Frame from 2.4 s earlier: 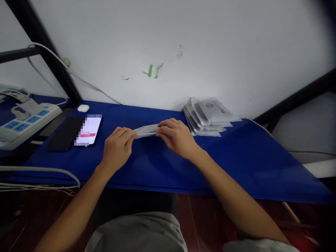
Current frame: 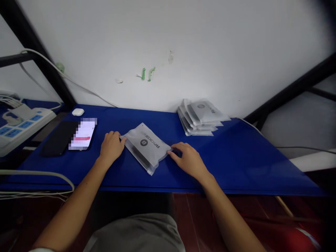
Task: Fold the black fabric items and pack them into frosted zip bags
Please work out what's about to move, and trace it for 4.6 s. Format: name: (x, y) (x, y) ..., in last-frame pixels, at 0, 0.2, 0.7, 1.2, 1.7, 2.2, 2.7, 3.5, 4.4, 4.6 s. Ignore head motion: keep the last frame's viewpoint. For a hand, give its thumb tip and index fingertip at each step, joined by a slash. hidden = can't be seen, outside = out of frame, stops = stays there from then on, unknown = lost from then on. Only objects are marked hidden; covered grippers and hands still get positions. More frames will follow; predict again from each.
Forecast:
frosted ROCKBROS zip bag: (146, 147) (146, 148) (147, 148) (147, 146) (147, 146) (147, 147) (163, 143) (211, 112) (214, 105) (213, 106)
left hand: (125, 137)/(121, 137) (124, 137)/(122, 137) (127, 137)/(122, 135) (134, 153)/(132, 153) (132, 131)/(129, 130) (131, 128)/(131, 129) (144, 120)/(143, 123) (189, 90)/(188, 93) (195, 95)/(193, 100) (195, 95)/(192, 100)
right hand: (169, 151)/(170, 149) (169, 150)/(170, 152) (169, 156)/(169, 159) (166, 158)/(165, 157) (166, 159)/(166, 161) (169, 159)/(166, 160) (187, 158)/(184, 162) (243, 125)/(238, 130) (242, 112)/(238, 117) (241, 112)/(237, 113)

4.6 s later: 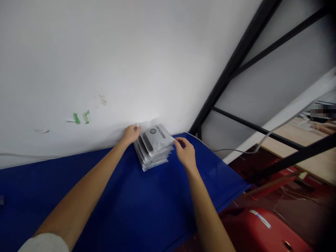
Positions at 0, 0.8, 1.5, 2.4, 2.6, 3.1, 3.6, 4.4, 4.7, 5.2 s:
frosted ROCKBROS zip bag: (156, 136) (155, 135) (155, 135) (155, 135) (155, 135) (155, 135) (155, 135) (156, 136) (156, 135) (145, 147)
left hand: (140, 127)/(140, 130) (115, 161)/(117, 155) (89, 207)/(90, 192) (89, 208)/(91, 193) unknown
right hand: (175, 141)/(174, 140) (132, 170)/(131, 160) (112, 200)/(113, 184) (112, 201)/(112, 185) (112, 201)/(112, 185) (116, 196)/(114, 184) (173, 150)/(173, 143) (174, 141)/(173, 142) (175, 141)/(173, 142) (167, 157)/(165, 158)

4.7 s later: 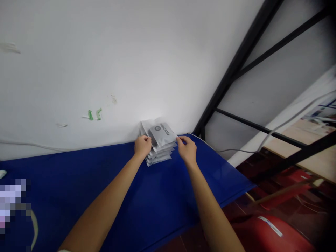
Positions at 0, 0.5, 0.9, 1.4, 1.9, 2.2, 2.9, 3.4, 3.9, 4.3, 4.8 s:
frosted ROCKBROS zip bag: (160, 132) (150, 141) (105, 176) (99, 189) (95, 187) (93, 188) (90, 189) stops
left hand: (149, 138)/(152, 141) (134, 149)/(136, 151) (92, 193)/(95, 196) (81, 200)/(86, 185) (88, 209)/(91, 194) (89, 211)/(92, 192) (85, 212)/(90, 197) (98, 206)/(102, 190) (98, 207)/(100, 192) (77, 215)/(83, 202) (61, 228)/(67, 213)
right hand: (178, 137)/(176, 139) (170, 150)/(168, 150) (131, 173)/(129, 175) (119, 194)/(120, 191) (118, 182)/(115, 176) (114, 187)/(113, 181) (114, 187)/(112, 181) (112, 192)/(111, 186) (112, 191)/(111, 185) (114, 191)/(112, 185) (112, 194)/(111, 186)

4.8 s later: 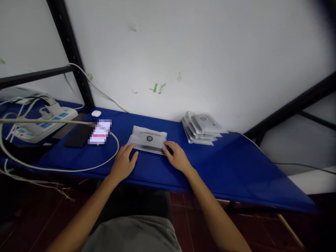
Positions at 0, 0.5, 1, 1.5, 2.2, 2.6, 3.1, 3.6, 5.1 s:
frosted ROCKBROS zip bag: (149, 140) (149, 140) (149, 139) (148, 141) (148, 141) (152, 140) (152, 140) (155, 139) (158, 142)
left hand: (136, 152)/(137, 146) (145, 151)/(146, 147) (146, 148)/(152, 148) (163, 150)/(164, 150) (169, 152)/(168, 152) (165, 148)/(165, 149) (166, 150)/(164, 151) (152, 146)/(152, 146) (155, 146)/(152, 137)
right hand: (164, 149)/(162, 144) (163, 157)/(162, 145) (169, 154)/(164, 147) (171, 151)/(165, 152) (173, 151)/(167, 152) (175, 149)/(171, 152) (172, 151)/(168, 151) (175, 149)/(172, 151) (163, 149)/(163, 137)

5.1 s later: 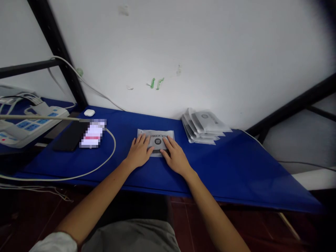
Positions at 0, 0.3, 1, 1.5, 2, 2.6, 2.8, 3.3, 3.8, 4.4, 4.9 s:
frosted ROCKBROS zip bag: (156, 143) (156, 143) (156, 143) (156, 142) (157, 142) (156, 144) (155, 144) (158, 142) (170, 129) (164, 162) (161, 165)
left hand: (153, 147)/(149, 137) (152, 147)/(149, 137) (152, 146)/(149, 137) (149, 138)/(144, 131) (140, 131)/(140, 130) (138, 133)/(138, 130) (138, 132)/(140, 132) (142, 125)/(143, 127) (151, 110)/(151, 113) (154, 143)/(155, 132) (159, 185)/(160, 173)
right hand: (161, 150)/(162, 137) (161, 150)/(162, 138) (161, 149)/(162, 138) (165, 142)/(163, 139) (170, 133)/(171, 130) (171, 135)/(171, 132) (171, 133)/(170, 134) (179, 130)/(177, 131) (202, 118)/(199, 117) (182, 134)/(182, 132) (176, 138)/(173, 139)

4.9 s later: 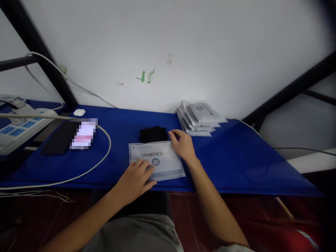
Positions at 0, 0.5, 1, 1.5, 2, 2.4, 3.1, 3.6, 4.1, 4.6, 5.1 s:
frosted ROCKBROS zip bag: (156, 161) (129, 154) (109, 144) (107, 145) stops
black fabric item: (153, 136) (153, 136) (153, 136) (153, 136) (153, 136) (153, 136) (148, 140) stops
left hand: (154, 181)/(155, 169) (132, 170)/(134, 171) (122, 151)/(124, 145) (128, 148)/(129, 141) (135, 144)/(135, 136) (141, 145)/(141, 135) (137, 148)/(142, 139) stops
right hand: (170, 132)/(168, 134) (165, 131)/(163, 132) (161, 136)/(159, 134) (158, 139)/(158, 132) (156, 140)/(157, 132) (156, 141)/(156, 132) (146, 150)/(152, 135) (147, 153)/(152, 133) (147, 152)/(151, 136) (147, 150)/(151, 136) (151, 149)/(152, 139)

